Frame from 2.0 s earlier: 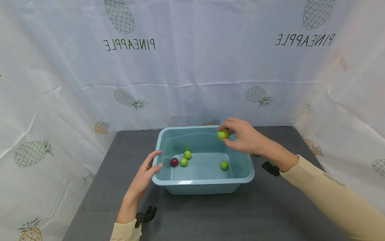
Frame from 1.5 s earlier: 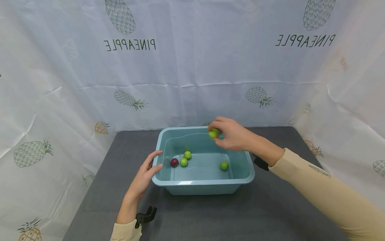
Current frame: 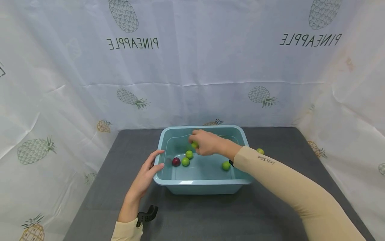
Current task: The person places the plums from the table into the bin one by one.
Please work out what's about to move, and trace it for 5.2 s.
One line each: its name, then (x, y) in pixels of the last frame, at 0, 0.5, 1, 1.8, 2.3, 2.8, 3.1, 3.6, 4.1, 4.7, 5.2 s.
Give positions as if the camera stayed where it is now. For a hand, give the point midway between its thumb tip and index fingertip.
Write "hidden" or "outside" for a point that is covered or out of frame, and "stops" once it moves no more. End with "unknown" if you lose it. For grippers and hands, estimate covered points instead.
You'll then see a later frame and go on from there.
green plum: (195, 145) (194, 152) (195, 158) (197, 167) stops
right hand: (193, 148) (192, 154) (193, 156) (193, 156) (195, 151) (198, 152) (204, 152) (216, 154) (232, 150) (250, 142) (258, 143)

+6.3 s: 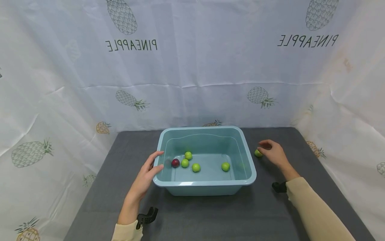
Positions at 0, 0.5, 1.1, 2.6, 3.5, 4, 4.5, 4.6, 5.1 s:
green plum: (258, 153) (259, 153) (259, 153) (258, 145) (256, 140) (253, 137) (246, 136) (244, 136) (235, 136)
right hand: (261, 147) (259, 151) (260, 152) (259, 145) (256, 139) (252, 137) (245, 138) (243, 138) (234, 140)

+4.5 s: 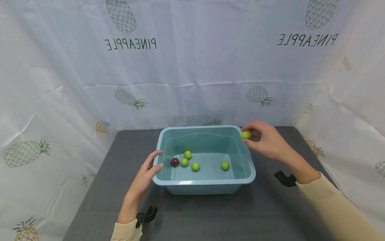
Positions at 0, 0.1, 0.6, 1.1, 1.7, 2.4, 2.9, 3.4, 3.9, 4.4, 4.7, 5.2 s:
green plum: (246, 135) (244, 135) (234, 135) (223, 134) (211, 132) (201, 134) (198, 142) (199, 148) (200, 153) (202, 158) (203, 161) (217, 173)
right hand: (244, 137) (243, 137) (233, 140) (220, 139) (207, 136) (198, 138) (196, 145) (198, 151) (197, 155) (198, 157) (197, 155) (199, 147)

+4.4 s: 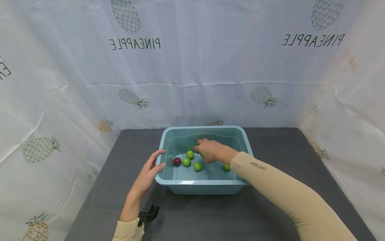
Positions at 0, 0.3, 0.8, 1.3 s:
green plum: (204, 158) (205, 161) (220, 174) hidden
right hand: (200, 157) (200, 155) (202, 148) (203, 147)

